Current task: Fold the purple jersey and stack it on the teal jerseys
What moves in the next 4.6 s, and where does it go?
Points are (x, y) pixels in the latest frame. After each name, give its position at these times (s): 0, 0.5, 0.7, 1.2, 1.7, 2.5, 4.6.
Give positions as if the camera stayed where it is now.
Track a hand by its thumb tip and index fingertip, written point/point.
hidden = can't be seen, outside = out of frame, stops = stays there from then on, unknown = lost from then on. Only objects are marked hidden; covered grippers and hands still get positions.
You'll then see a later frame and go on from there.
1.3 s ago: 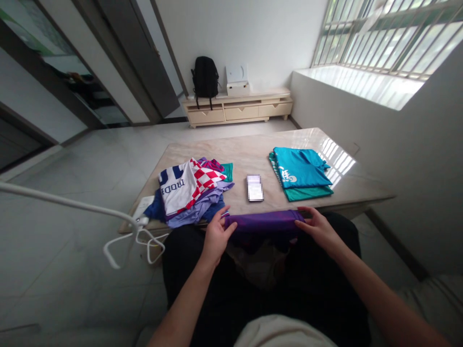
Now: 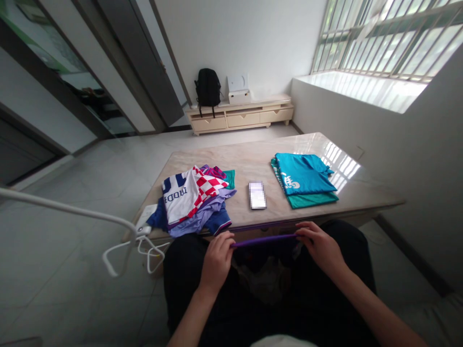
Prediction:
purple jersey with pink sleeves: (265, 251) (272, 263) (279, 246) (313, 88) (306, 166) (306, 175) (306, 175)
red and white checkered jersey: (190, 194) (190, 194) (190, 194) (190, 194) (190, 194) (190, 194) (276, 284)
left hand: (232, 245)/(237, 244) (232, 252)/(237, 253) (241, 222)/(245, 223) (280, 60)/(279, 64) (291, 184)/(293, 184) (250, 201)/(251, 194) outside/(298, 299)
right hand: (299, 235)/(294, 237) (316, 241)/(310, 240) (327, 221)/(322, 220) (372, 41)/(365, 46) (332, 175)/(329, 177) (329, 217)/(322, 211) (276, 231)/(272, 243)

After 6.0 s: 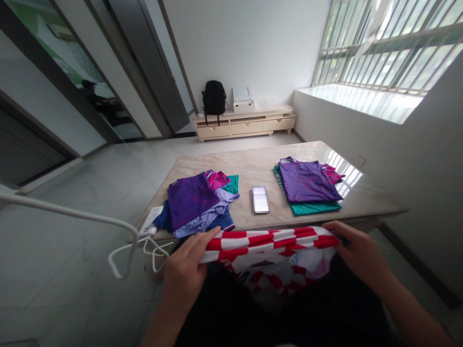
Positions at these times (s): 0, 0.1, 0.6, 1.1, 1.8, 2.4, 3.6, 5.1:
red and white checkered jersey: (269, 255) (268, 252) (239, 286) (288, 275) (297, 267) (285, 280) (273, 246) (276, 241)
left hand: (197, 254)/(218, 230) (194, 251)/(214, 229) (172, 279)/(176, 276) (250, 267)/(251, 261) (266, 295)/(264, 301) (246, 263)/(252, 268) (241, 224)/(242, 209) (250, 214)/(248, 204)
right hand: (328, 238)/(319, 232) (327, 235)/(318, 230) (318, 259)/(306, 261) (301, 257)/(287, 246) (336, 244)/(339, 234) (329, 279)/(313, 264) (308, 224)/(308, 219) (308, 216)/(310, 210)

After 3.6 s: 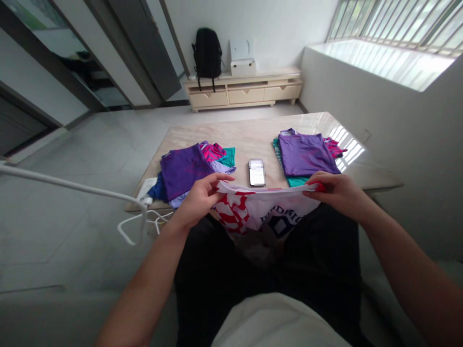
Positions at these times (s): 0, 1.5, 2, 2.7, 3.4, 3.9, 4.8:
red and white checkered jersey: (264, 214) (268, 209) (266, 202) (270, 197) (276, 196) (270, 207) (266, 195)
left hand: (232, 193)/(234, 179) (242, 183)/(240, 173) (233, 159)/(228, 152) (234, 163)/(231, 165) (257, 175)/(258, 152) (245, 174)/(247, 159) (235, 156)/(232, 156)
right hand: (302, 194)/(303, 190) (303, 185)/(306, 180) (304, 175)/(307, 176) (304, 175)/(306, 172) (303, 159)/(314, 159) (309, 185)/(308, 173) (318, 165)/(317, 162)

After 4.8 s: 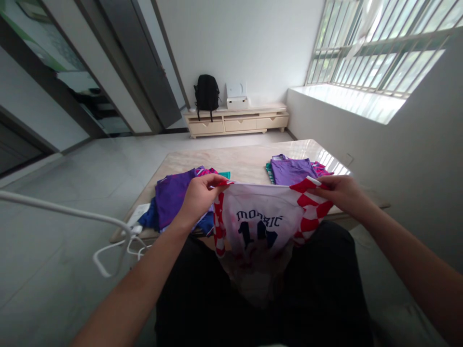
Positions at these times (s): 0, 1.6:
red and white checkered jersey: (262, 222) (267, 262)
left hand: (231, 184)/(229, 184) (225, 291)/(225, 280)
right hand: (307, 191)/(307, 188) (324, 242)/(310, 233)

